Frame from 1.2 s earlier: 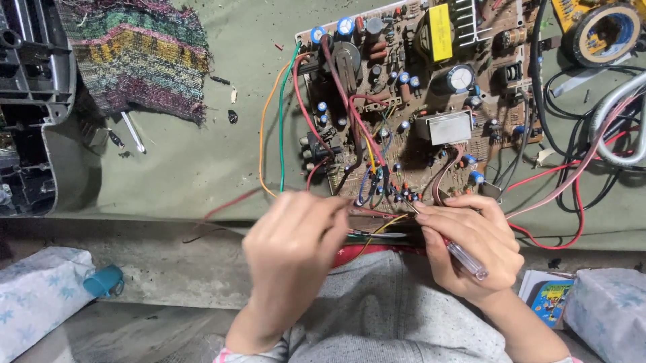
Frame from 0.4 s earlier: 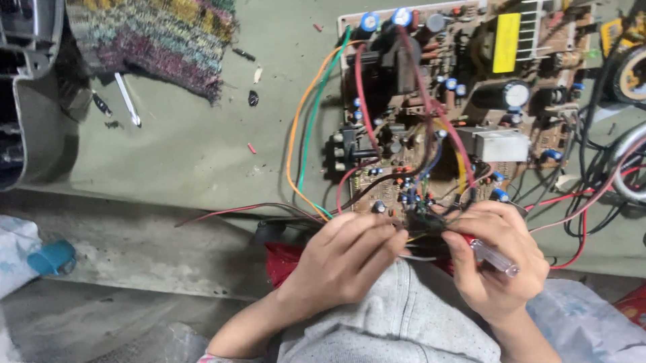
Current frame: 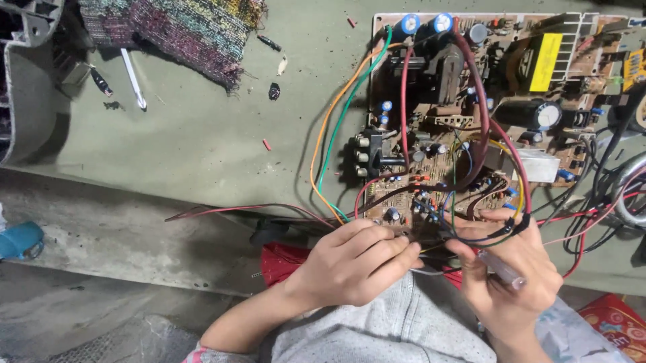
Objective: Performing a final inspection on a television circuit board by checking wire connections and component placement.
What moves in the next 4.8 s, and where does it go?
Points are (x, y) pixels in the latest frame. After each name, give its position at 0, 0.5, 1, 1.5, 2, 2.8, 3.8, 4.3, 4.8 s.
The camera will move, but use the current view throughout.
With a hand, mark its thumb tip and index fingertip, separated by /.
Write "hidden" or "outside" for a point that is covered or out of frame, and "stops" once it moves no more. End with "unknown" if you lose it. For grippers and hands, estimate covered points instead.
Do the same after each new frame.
clear-handled tester screwdriver: (495, 264) (508, 252) (495, 260) (494, 262) (485, 263) (480, 276) (482, 281) (478, 284) (473, 267)
taped bundle of red, yellow and black wires: (521, 207) (531, 213) (526, 210) (519, 215) (521, 212) (517, 206) (517, 209) (508, 202) (520, 206)
left hand: (416, 261)/(415, 249) (423, 261)/(418, 248) (415, 265)/(418, 248) (423, 265)/(417, 248) (419, 264)/(418, 247) (416, 253)/(403, 239) (412, 235)/(401, 229) (383, 216)/(390, 199) (378, 211)/(387, 195)
right hand: (454, 242)/(463, 242) (467, 221)/(465, 228) (466, 243)/(463, 234) (460, 239)/(458, 234) (451, 228)/(447, 233) (445, 252)/(449, 237) (460, 263)/(454, 250) (447, 264)/(443, 250) (439, 252)/(436, 240)

